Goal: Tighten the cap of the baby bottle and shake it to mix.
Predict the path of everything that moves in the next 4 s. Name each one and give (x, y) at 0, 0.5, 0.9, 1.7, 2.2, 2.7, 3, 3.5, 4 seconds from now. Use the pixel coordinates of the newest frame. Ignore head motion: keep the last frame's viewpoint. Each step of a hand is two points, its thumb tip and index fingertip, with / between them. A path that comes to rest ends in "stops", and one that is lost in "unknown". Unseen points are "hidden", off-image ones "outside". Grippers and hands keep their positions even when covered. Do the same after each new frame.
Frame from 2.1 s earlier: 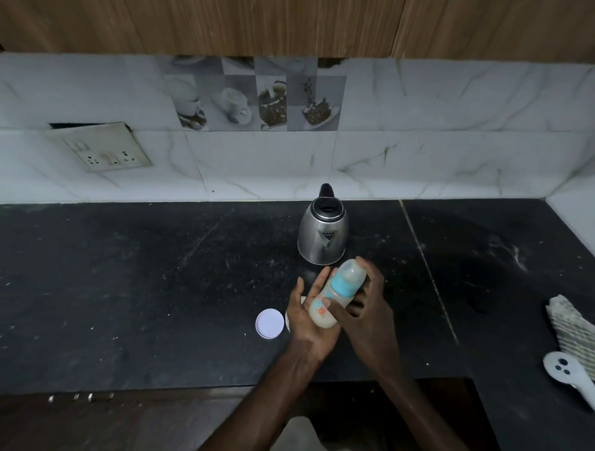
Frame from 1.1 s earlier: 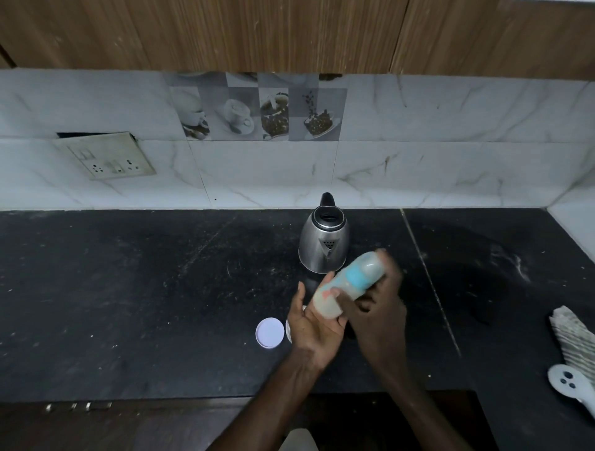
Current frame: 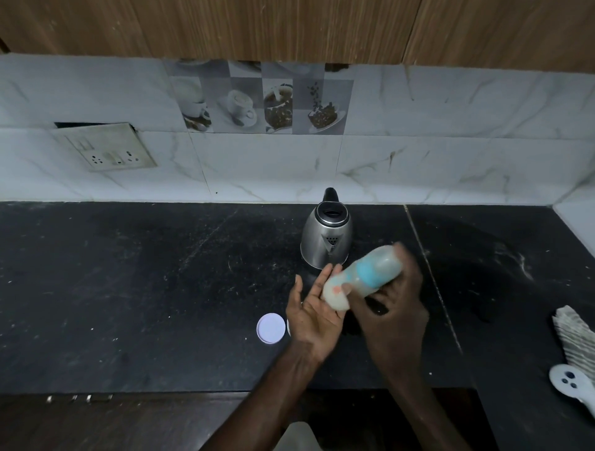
baby bottle with blue collar: (362, 278) (343, 287) (364, 269) (387, 258) (356, 276) (342, 287) (335, 293) (330, 297) (397, 247)
right hand: (344, 291)/(397, 247) (329, 295)/(367, 251) (353, 278)/(393, 238) (369, 266)/(423, 231) (340, 289)/(385, 246) (329, 303)/(365, 252) (323, 307)/(360, 255) (317, 308)/(355, 260) (386, 247)/(444, 224)

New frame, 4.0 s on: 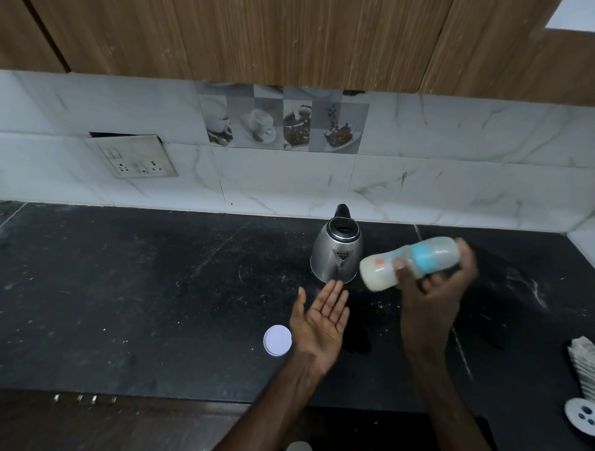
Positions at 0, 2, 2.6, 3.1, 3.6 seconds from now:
baby bottle with blue collar: (409, 263) hidden hidden (398, 266) (351, 298)

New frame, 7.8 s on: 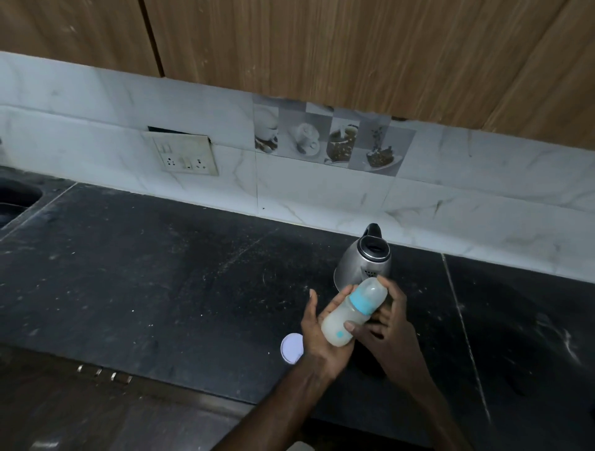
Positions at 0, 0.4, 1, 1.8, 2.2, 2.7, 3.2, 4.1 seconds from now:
baby bottle with blue collar: hidden (434, 273) (434, 287) (401, 294) (417, 293) (395, 293) (425, 287) (386, 290)

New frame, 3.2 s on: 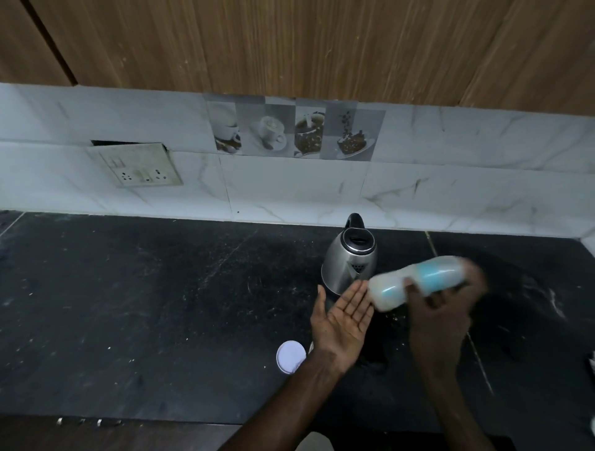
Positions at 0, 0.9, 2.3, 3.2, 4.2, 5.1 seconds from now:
baby bottle with blue collar: (416, 283) (377, 293) (419, 282) (409, 294) (364, 315) (391, 293)
left hand: (333, 285)/(366, 291) (329, 285)/(359, 292) (330, 284)/(362, 290) (324, 286)/(358, 290) (328, 289)/(362, 292) (313, 287)/(348, 289)
right hand: (403, 280)/(453, 260) (365, 294)/(407, 264) (409, 281)/(460, 262) (391, 288)/(445, 273) (366, 325)/(388, 283) (381, 301)/(431, 264)

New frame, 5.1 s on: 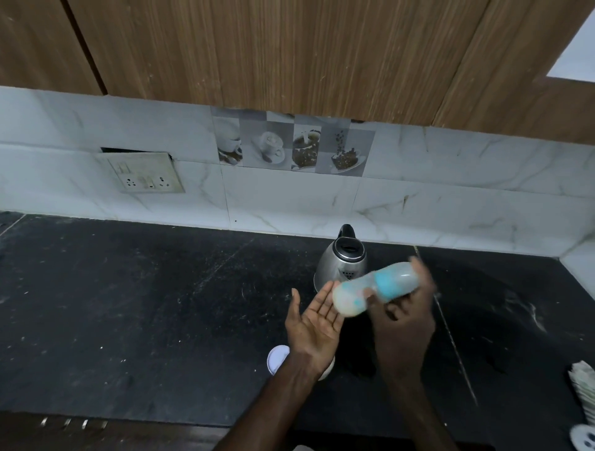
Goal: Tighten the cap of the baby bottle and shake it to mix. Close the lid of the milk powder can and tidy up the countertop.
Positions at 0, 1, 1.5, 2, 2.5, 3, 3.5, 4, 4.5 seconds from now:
baby bottle with blue collar: (376, 288) (354, 318) (371, 317) (386, 332) (389, 349) (378, 350) (374, 353) (370, 356) (370, 356)
round lavender lid: (279, 360) (279, 360) (279, 360) (279, 360) (279, 360) (279, 360) (279, 360) (279, 360) (281, 346)
left hand: (305, 287)/(338, 291) (311, 295)/(342, 299) (359, 310)/(370, 312) (393, 352)/(388, 321) (400, 370)/(383, 345) (383, 359)/(374, 343) (377, 360)/(371, 355) (297, 351)/(286, 321) (289, 359)/(286, 330)
right hand: (366, 296)/(411, 262) (352, 319)/(382, 277) (366, 322)/(381, 272) (388, 339)/(380, 287) (393, 360)/(381, 316) (378, 366)/(371, 332) (369, 366)/(369, 338) (390, 353)/(379, 314) (360, 327)/(353, 306)

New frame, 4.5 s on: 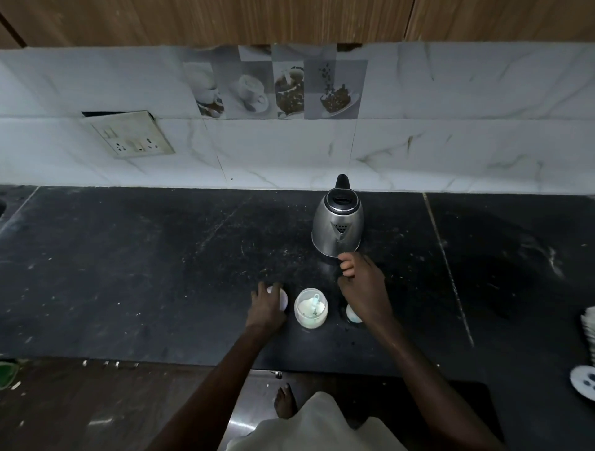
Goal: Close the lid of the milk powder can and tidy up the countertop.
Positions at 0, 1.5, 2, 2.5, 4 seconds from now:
baby bottle with blue collar: (352, 314) (352, 314) (352, 314) (352, 314) (364, 306)
round lavender lid: (278, 299) (304, 308) (308, 306) (305, 309) (320, 294)
small milk powder jar: (311, 308) (302, 316) (308, 316) (301, 316) (324, 304)
left hand: (282, 311)/(279, 284) (312, 330)/(308, 295) (313, 334)/(310, 295) (316, 328)/(310, 294) (332, 321)/(312, 288)
right hand: (346, 280)/(340, 260) (309, 321)/(304, 290) (311, 304)/(314, 289) (316, 319)/(307, 290) (364, 320)/(365, 299)

